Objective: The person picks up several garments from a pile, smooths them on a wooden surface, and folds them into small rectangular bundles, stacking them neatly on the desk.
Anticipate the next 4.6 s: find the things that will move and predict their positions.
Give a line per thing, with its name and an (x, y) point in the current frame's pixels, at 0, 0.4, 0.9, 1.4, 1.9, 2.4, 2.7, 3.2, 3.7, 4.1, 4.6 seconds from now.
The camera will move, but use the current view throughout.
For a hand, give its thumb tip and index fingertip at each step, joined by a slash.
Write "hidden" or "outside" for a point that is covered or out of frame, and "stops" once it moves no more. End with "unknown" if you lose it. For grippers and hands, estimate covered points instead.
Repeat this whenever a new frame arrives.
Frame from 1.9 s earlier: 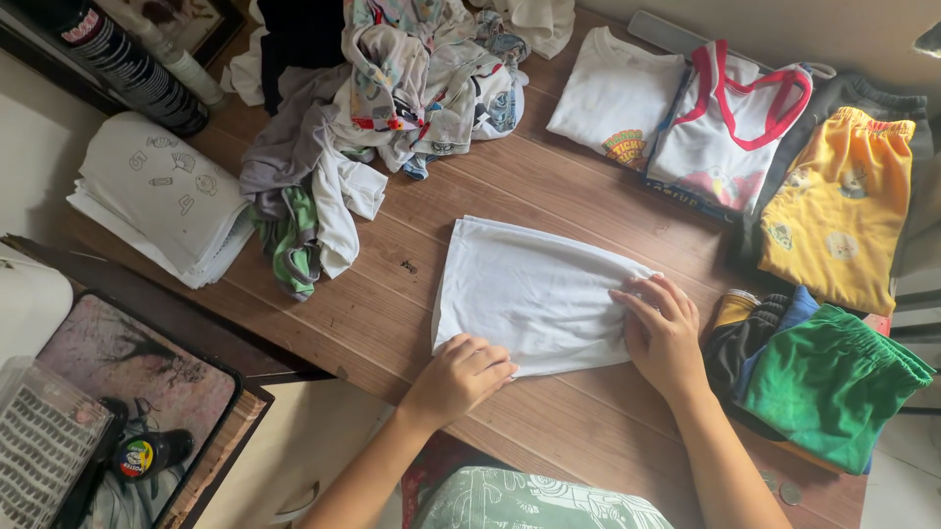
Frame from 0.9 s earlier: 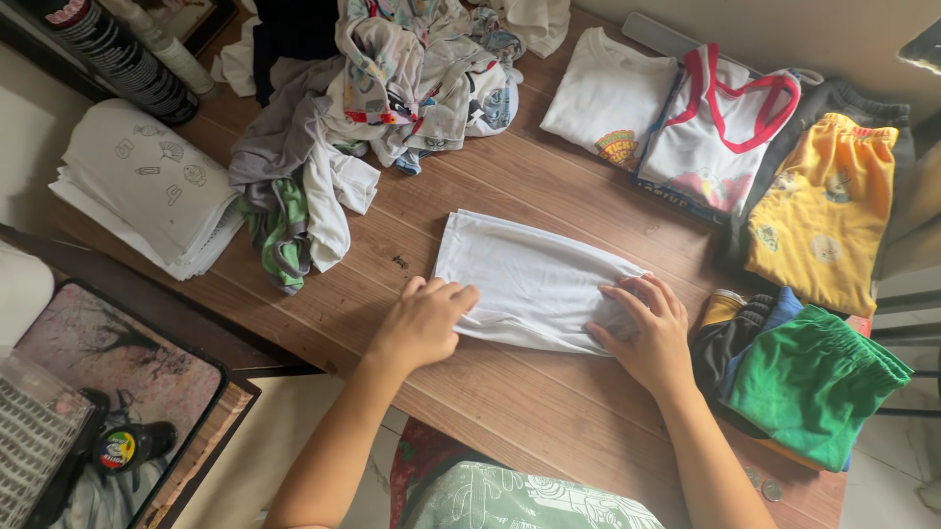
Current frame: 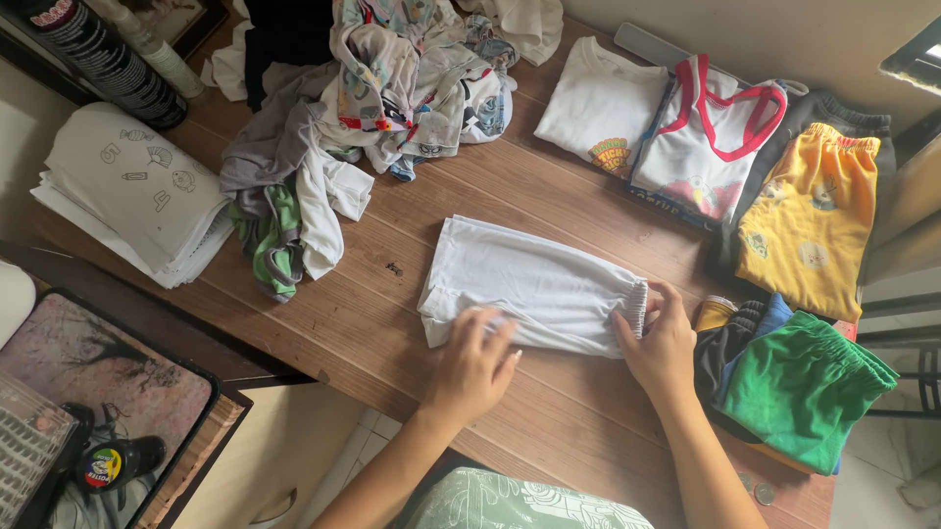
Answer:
white shorts: (535, 288) (545, 287) (513, 288) (510, 285) (510, 283) (504, 297) (529, 323) (916, 404) (903, 402) (867, 377) (859, 374)
left hand: (516, 356)/(512, 325) (483, 331)/(463, 295) (506, 284)/(501, 236) (494, 317)/(495, 251) (513, 306)/(494, 262) (487, 357)/(464, 386) (489, 325)/(473, 320) (806, 379)/(793, 322) (857, 408)/(867, 334) (868, 333)/(835, 310) (849, 337)/(826, 317)
right hand: (616, 316)/(654, 283) (634, 314)/(661, 273) (561, 319)/(568, 267) (531, 308)/(519, 272) (511, 354)/(504, 258) (492, 276)/(505, 226) (516, 284)/(514, 255) outside (907, 379)/(927, 371) (876, 337)/(858, 339) (872, 349)/(876, 342)

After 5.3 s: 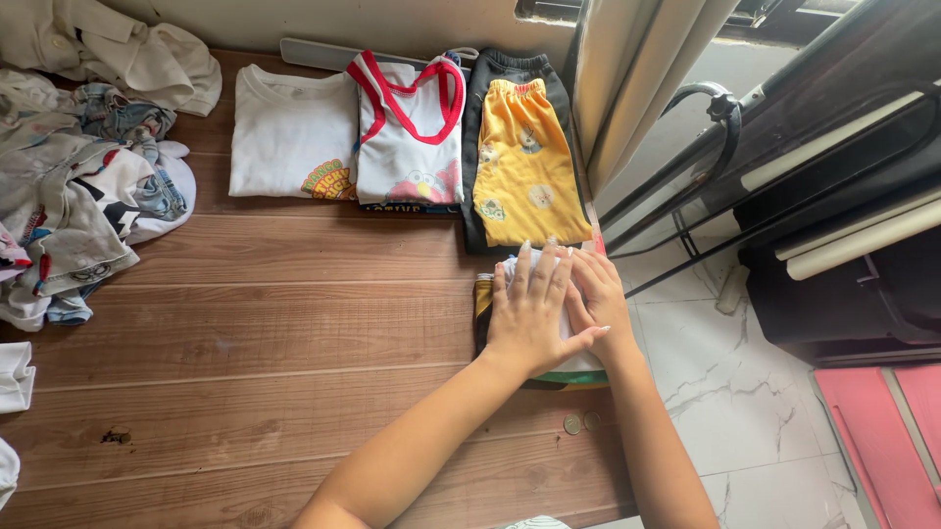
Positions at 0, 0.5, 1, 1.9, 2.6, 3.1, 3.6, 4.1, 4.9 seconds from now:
white shorts: (562, 316) (565, 317) (536, 355) stops
lavender cartoon-print garment: (12, 242) (12, 242) (12, 242) outside (246, 278) (253, 278) (263, 279) (318, 315) (334, 370)
left hand: (600, 337)/(563, 255) (594, 336)/(567, 253) (192, 348)/(119, 314) (14, 439)/outside (360, 375)/(331, 349) (338, 371)/(340, 363) (326, 375)/(334, 368) (344, 411)/(335, 363) (299, 381)/(316, 336)
right hand: (564, 282)/(563, 253) (568, 283)/(568, 252) (398, 325)/(378, 295) (13, 293)/outside (390, 340)/(375, 328) (367, 366)/(365, 344) (382, 344)/(375, 334) (405, 324)/(390, 318) (380, 354)/(377, 343)

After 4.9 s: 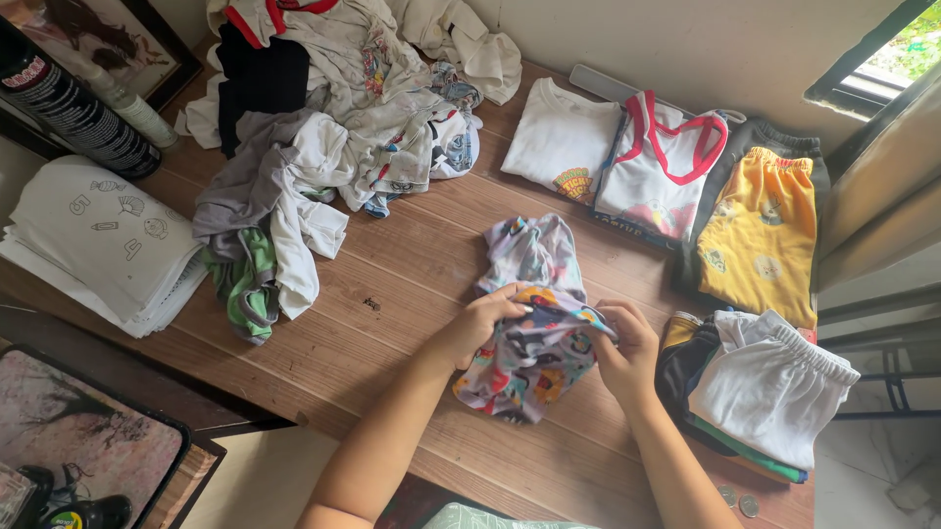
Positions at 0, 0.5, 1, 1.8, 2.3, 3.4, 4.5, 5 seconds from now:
lavender cartoon-print garment: (529, 326) (529, 319) (554, 305) (608, 262) (581, 264) (591, 293) (557, 276) (523, 280)
left hand: (525, 316)/(536, 290) (505, 295)/(522, 292) (499, 306)/(504, 290) (504, 222)/(500, 210) (510, 225)/(536, 208) (512, 284)/(535, 247) (507, 294)/(531, 280) (456, 318)/(459, 287)
right hand: (587, 327)/(590, 317) (585, 322)/(612, 308) (635, 316)/(656, 303) (708, 251)/(684, 238) (644, 269)/(648, 244) (710, 262)/(664, 235) (615, 337)/(584, 309) (628, 353)/(584, 336)

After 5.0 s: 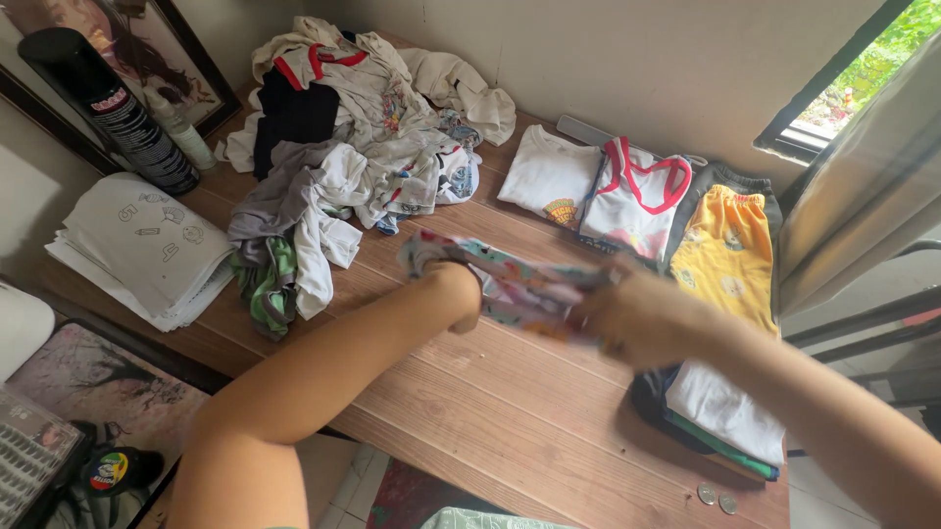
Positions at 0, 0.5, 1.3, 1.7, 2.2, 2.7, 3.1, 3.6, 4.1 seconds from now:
lavender cartoon-print garment: (522, 287) (547, 302) (579, 247) (522, 242) (613, 200) (622, 202) (609, 228) (564, 260) (540, 305)
beige window curtain: (868, 184) (868, 184) (868, 184) (868, 184) outside outside outside outside (848, 146)
left hand: (462, 326)/(465, 302) (484, 328)/(484, 299) (528, 265)/(532, 257) (576, 191)/(585, 167) (643, 162)/(651, 153) (652, 161)/(663, 159) (647, 189)/(649, 186) (592, 225)/(600, 213) (575, 260)/(582, 253)
right hand: (611, 350)/(574, 336) (618, 344)/(612, 326) (641, 264)/(629, 236) (874, 120)/(833, 84) outside outside outside outside/(933, 100) (579, 301)/(568, 256)

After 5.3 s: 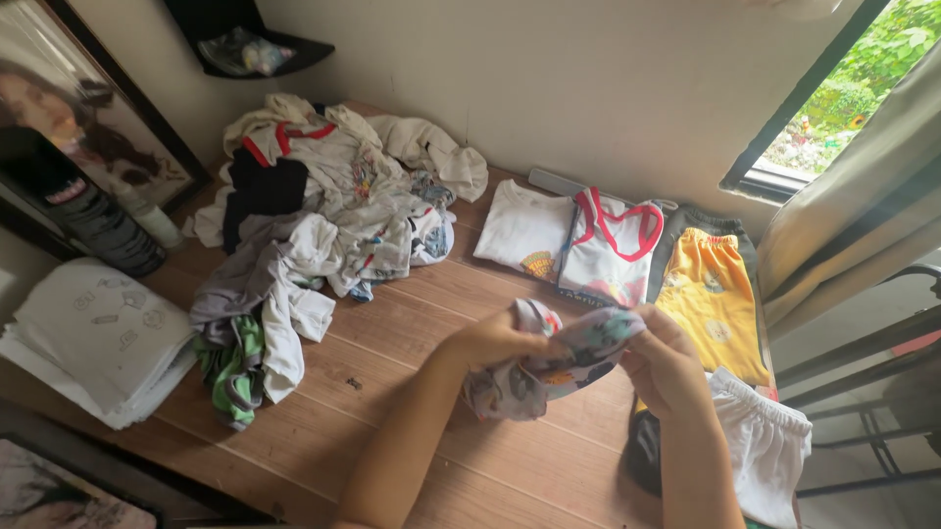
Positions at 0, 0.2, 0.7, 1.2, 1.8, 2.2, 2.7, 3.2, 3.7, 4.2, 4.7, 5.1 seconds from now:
lavender cartoon-print garment: (544, 360) (544, 329) (536, 349) (534, 343) (540, 335) (521, 353) (536, 350) (515, 332) (467, 350) (473, 353) (617, 211) (682, 43)
beige window curtain: (868, 191) (868, 191) (868, 191) (868, 191) (868, 191) (868, 191) (868, 191) (868, 191) (868, 191) (868, 191) outside outside
left hand: (558, 353)/(560, 339) (527, 288)/(533, 288) (543, 354)/(555, 322) (535, 323)/(546, 321) (530, 311)/(539, 295) (548, 348)/(555, 328) (550, 374)/(567, 334) (470, 308)/(452, 314) (528, 364)/(514, 355) (523, 279)/(522, 279) (641, 99)/(637, 102) outside
right hand: (633, 322)/(622, 323) (616, 324)/(619, 310) (585, 359)/(584, 345) (600, 336)/(604, 325) (625, 329)/(622, 327) (625, 328)/(616, 326) (593, 345)/(582, 331) (634, 313)/(623, 320) (533, 359)/(526, 353) (695, 240)/(699, 217) outside unknown

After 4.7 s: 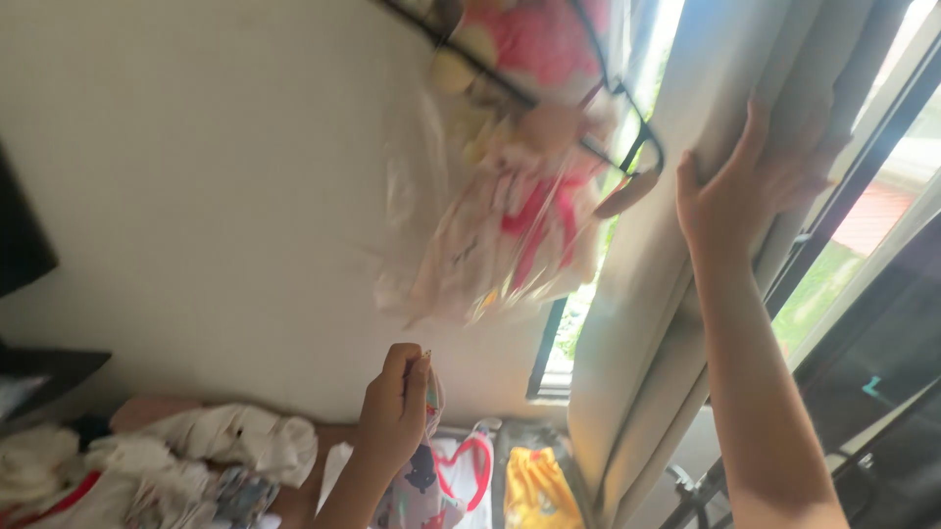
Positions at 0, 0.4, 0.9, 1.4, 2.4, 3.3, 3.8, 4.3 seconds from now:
lavender cartoon-print garment: (421, 470) (442, 314) (400, 280) (443, 456) outside outside outside outside
beige window curtain: (706, 235) (824, 101) (906, 218) (819, 251) hidden hidden hidden hidden
left hand: (421, 360)/(421, 359) (443, 229)/(443, 232) (394, 228)/(393, 227) (458, 400)/(451, 403) outside outside outside outside
right hand: (684, 157)/(753, 103) outside outside (623, 481)/(586, 451) (468, 508)/(469, 467) outside outside outside

